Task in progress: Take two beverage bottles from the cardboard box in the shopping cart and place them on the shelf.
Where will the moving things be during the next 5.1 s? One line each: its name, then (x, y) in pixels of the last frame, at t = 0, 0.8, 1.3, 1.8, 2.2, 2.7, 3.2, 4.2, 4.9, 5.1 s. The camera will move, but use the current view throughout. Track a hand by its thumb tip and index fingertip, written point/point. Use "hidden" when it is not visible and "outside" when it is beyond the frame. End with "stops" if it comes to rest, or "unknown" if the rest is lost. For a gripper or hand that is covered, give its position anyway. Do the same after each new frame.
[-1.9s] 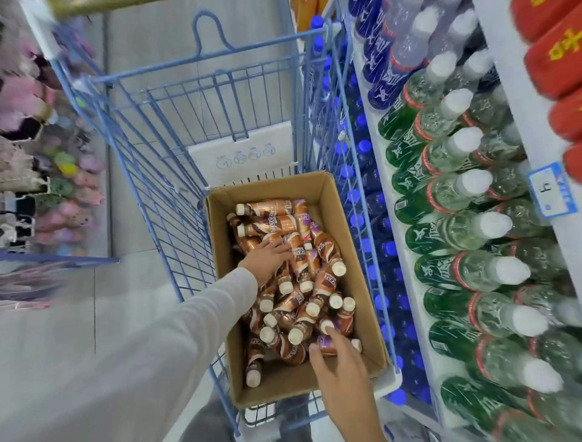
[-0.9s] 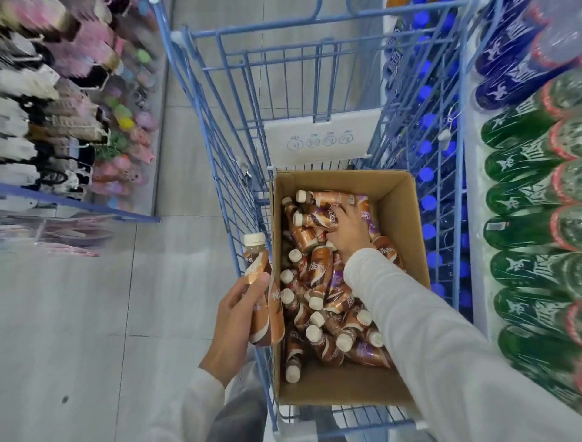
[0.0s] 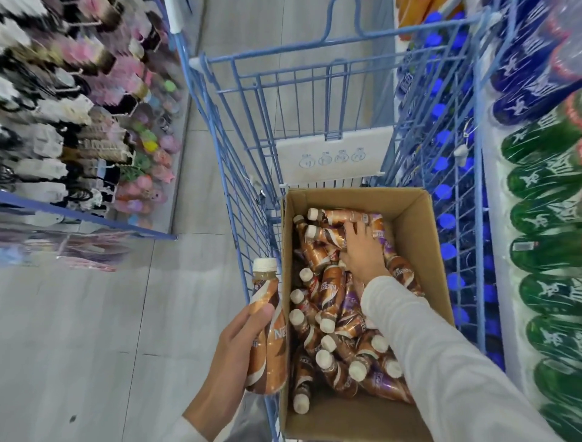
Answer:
brown Nescafe coffee bottle: (267, 330) outside hidden hidden hidden hidden hidden hidden hidden hidden
brown Nescafe coffee bottle: (333, 236) (459, 425) hidden hidden hidden hidden hidden hidden hidden hidden
left hand: (269, 307)/(281, 302) outside/(366, 412) unknown
right hand: (344, 252)/(348, 222) outside/(450, 373) unknown

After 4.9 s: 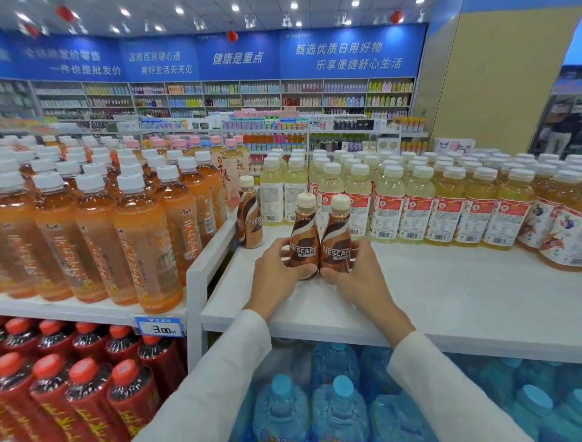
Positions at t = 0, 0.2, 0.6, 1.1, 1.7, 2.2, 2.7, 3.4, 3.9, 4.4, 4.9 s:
brown Nescafe coffee bottle: (305, 237) (298, 225) (294, 216) (294, 217) (294, 217) (294, 217) (294, 217) (293, 215) (289, 216) (275, 214) (273, 214)
brown Nescafe coffee bottle: (336, 237) (326, 226) (320, 216) (320, 216) (321, 218) (320, 217) (320, 217) (321, 217) (315, 216) (301, 214) (299, 214)
left hand: (317, 264)/(297, 240) (308, 252)/(294, 230) (305, 241)/(290, 229) (263, 217)/(243, 199) (263, 221)/(236, 194) (252, 226)/(243, 193) (265, 228)/(242, 192) (307, 238)/(286, 225) (300, 242)/(283, 237) (282, 237)/(267, 233) (282, 237)/(265, 234)
right hand: (319, 268)/(344, 244) (313, 255)/(334, 234) (308, 245)/(330, 226) (308, 244)/(328, 226) (309, 244)/(328, 226) (309, 244)/(328, 226) (310, 245)/(328, 226) (310, 244)/(329, 226) (304, 245)/(322, 226) (291, 244)/(308, 225) (288, 243)/(307, 225)

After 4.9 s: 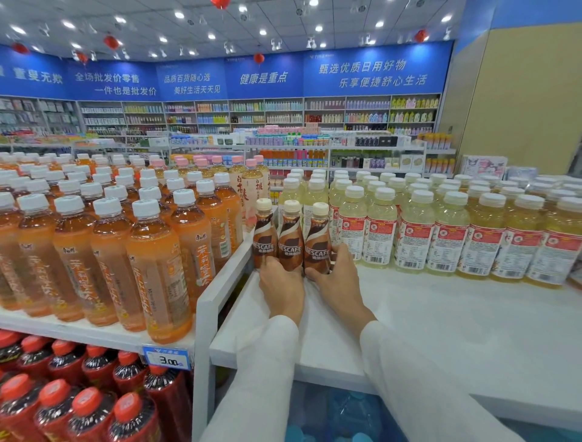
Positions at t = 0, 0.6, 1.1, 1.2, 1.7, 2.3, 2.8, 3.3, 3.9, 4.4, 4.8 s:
left hand: (298, 263)/(281, 258) (301, 265)/(281, 258) (271, 319)/(259, 303) (252, 353)/(240, 332) outside unknown
right hand: (305, 270)/(325, 251) (305, 271)/(327, 250) (338, 320)/(343, 299) (337, 343)/(334, 316) outside unknown

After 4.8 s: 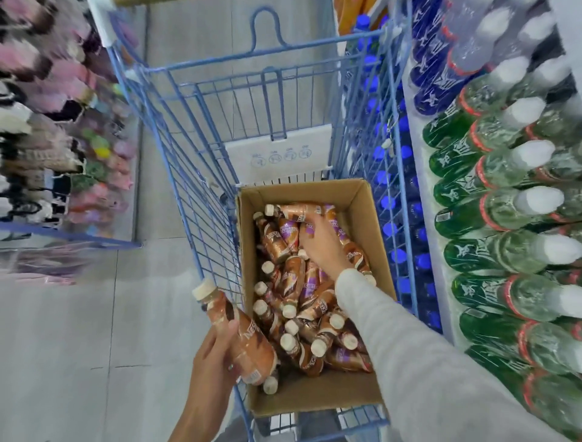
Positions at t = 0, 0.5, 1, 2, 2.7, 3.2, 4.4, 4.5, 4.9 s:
brown Nescafe coffee bottle: (238, 334) (226, 317) (226, 325) outside hidden hidden hidden hidden hidden
brown Nescafe coffee bottle: (294, 211) (292, 213) (314, 257) outside hidden hidden hidden hidden hidden
left hand: (238, 325)/(244, 314) (233, 308)/(238, 303) (235, 310)/(241, 300) outside unknown
right hand: (299, 234)/(306, 217) (305, 222)/(302, 204) (297, 276)/(319, 245) outside unknown

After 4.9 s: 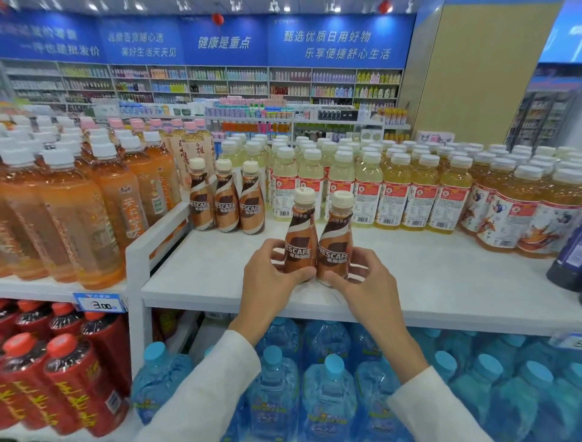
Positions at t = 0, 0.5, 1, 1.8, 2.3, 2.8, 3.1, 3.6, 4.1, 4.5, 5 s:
brown Nescafe coffee bottle: (301, 234) (280, 202) (277, 200) stops
brown Nescafe coffee bottle: (336, 238) (306, 205) (303, 203) stops
left hand: (315, 269)/(290, 246) (294, 227)/(272, 223) (288, 222)/(269, 222) (288, 221)/(267, 221) (274, 232)/(263, 229) (237, 276)/(234, 262) (184, 406)/(176, 377) outside outside outside outside
right hand: (324, 273)/(343, 251) (297, 233)/(312, 217) (295, 228)/(308, 211) (298, 226)/(305, 210) (303, 232)/(316, 217) (326, 288)/(333, 269) (300, 376)/(303, 337) outside outside outside outside

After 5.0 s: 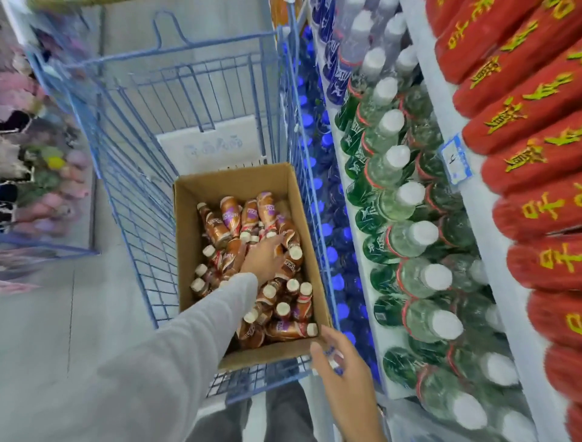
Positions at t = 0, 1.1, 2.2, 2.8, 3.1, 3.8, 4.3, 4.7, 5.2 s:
brown Nescafe coffee bottle: hidden (194, 285) (133, 322) (153, 403) outside hidden hidden hidden hidden
brown Nescafe coffee bottle: (214, 225) (214, 225) (215, 228) (264, 364) outside hidden hidden hidden hidden
left hand: (282, 257)/(284, 238) (178, 266)/(193, 265) (129, 295)/(147, 287) (164, 395)/(176, 352) unknown
right hand: (313, 344)/(317, 328) (247, 257)/(256, 246) (198, 246)/(224, 225) (200, 429)/(244, 358) unknown

